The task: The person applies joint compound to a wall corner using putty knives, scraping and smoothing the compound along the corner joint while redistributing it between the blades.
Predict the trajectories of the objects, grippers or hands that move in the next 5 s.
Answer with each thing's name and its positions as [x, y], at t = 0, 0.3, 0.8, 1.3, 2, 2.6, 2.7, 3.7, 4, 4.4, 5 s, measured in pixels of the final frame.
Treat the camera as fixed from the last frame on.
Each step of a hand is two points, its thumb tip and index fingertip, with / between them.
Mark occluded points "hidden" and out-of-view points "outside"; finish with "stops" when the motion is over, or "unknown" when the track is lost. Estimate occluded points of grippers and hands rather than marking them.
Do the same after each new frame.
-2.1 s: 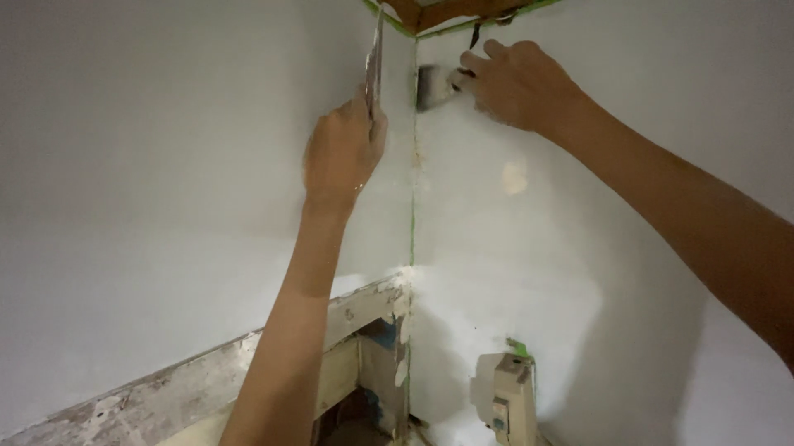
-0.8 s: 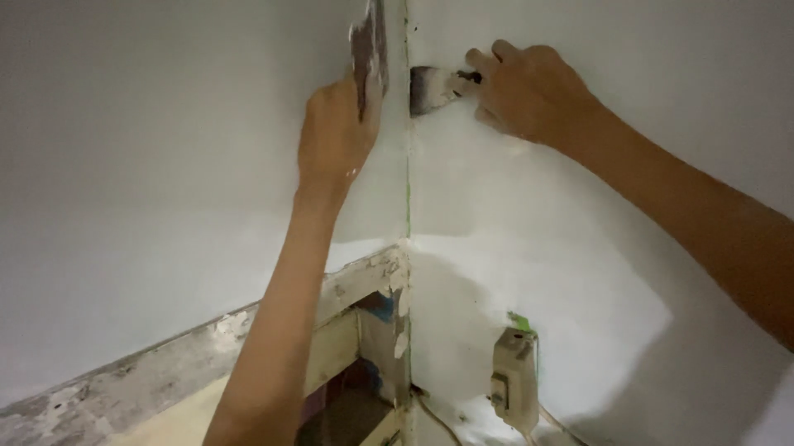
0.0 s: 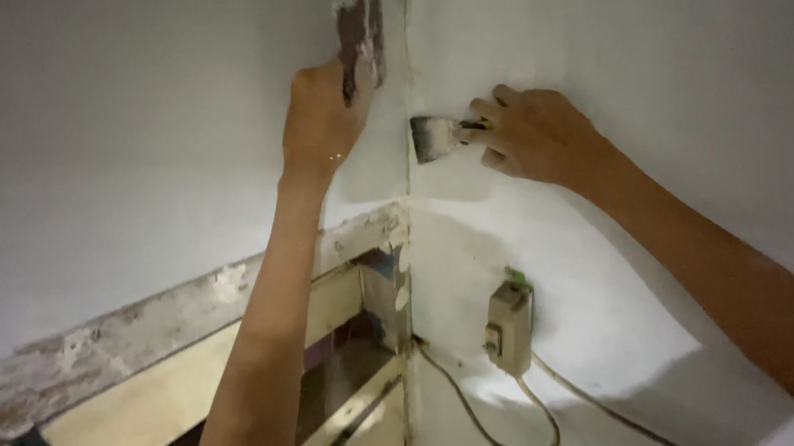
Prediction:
wide maroon plastic scraper: [360, 43] [326, 213] outside outside outside outside outside outside outside outside outside
metal putty knife with black and yellow handle: [452, 133] [465, 205] outside outside outside outside outside outside outside outside outside
left hand: [369, 58]/[359, 78] [327, 252]/[342, 268] outside outside outside outside outside outside outside outside outside
right hand: [486, 152]/[464, 129] [505, 229]/[486, 219] outside outside outside outside outside outside outside outside outside

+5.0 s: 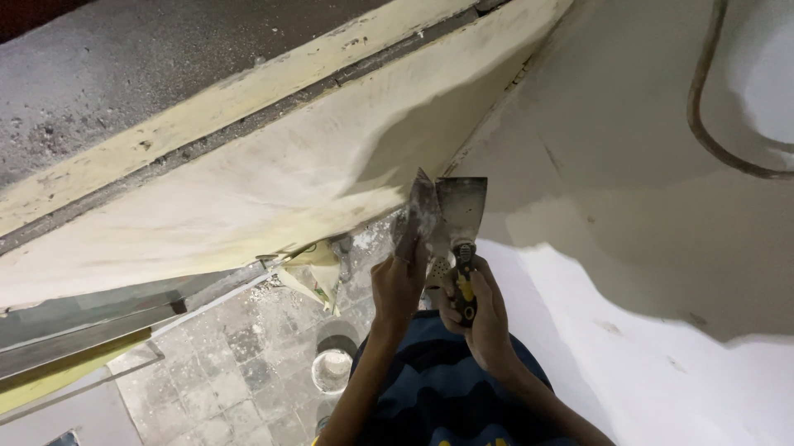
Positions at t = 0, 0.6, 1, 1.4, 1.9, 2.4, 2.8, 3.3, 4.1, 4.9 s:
wide maroon plastic scraper: [419, 217] [440, 144] hidden hidden hidden hidden hidden hidden hidden hidden
metal putty knife with black and yellow handle: [463, 242] [551, 185] hidden hidden hidden hidden hidden hidden hidden hidden
left hand: [422, 247]/[415, 226] [442, 194]/[432, 200] unknown
right hand: [476, 271]/[453, 257] [566, 239]/[531, 213] unknown

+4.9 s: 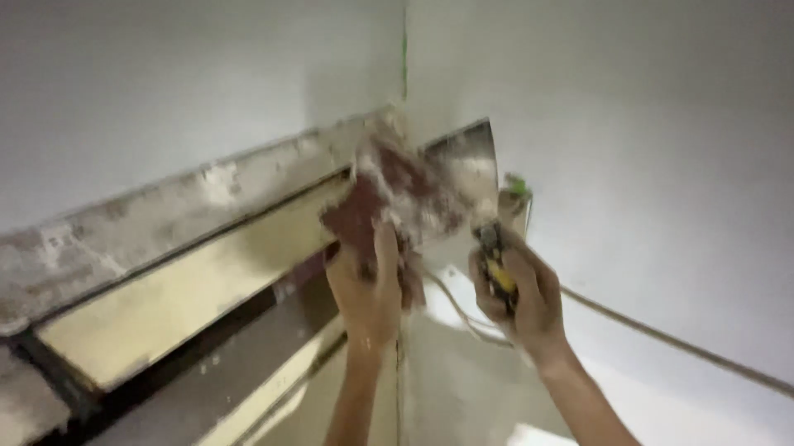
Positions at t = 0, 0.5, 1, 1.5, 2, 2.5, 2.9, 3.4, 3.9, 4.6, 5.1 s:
wide maroon plastic scraper: [387, 202] [380, 438] outside outside outside outside outside outside outside outside outside
metal putty knife with black and yellow handle: [481, 211] [453, 422] outside outside outside outside [451, 432] outside outside outside [457, 422]
left hand: [387, 228]/[401, 250] outside outside outside outside outside outside outside outside outside outside
right hand: [509, 252]/[480, 233] outside/[462, 436] outside outside outside outside outside/[465, 428] outside outside outside [478, 444]/[465, 440]

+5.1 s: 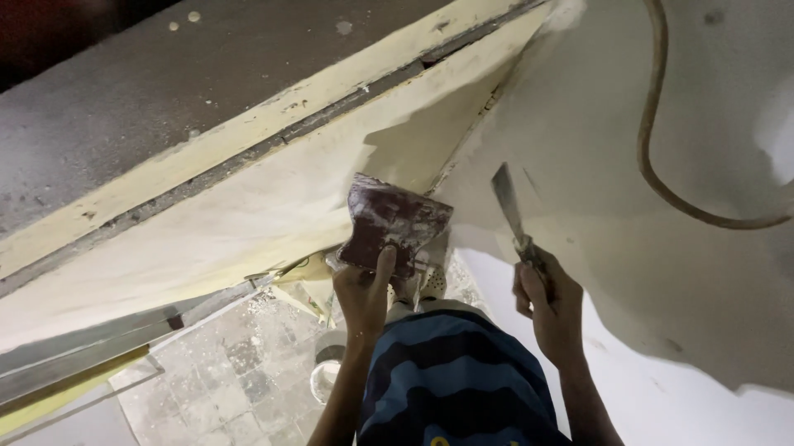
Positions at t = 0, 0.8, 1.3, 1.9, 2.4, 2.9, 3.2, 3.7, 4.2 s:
wide maroon plastic scraper: [391, 227] [421, 236] [408, 230] hidden hidden hidden hidden hidden hidden
metal putty knife with black and yellow handle: [519, 232] [467, 255] [464, 260] hidden hidden hidden hidden hidden hidden
left hand: [391, 249]/[397, 256] [427, 259]/[422, 251] [408, 265]/[404, 250] unknown
right hand: [528, 270]/[515, 250] [486, 281]/[444, 285] [492, 287]/[444, 297] outside unknown

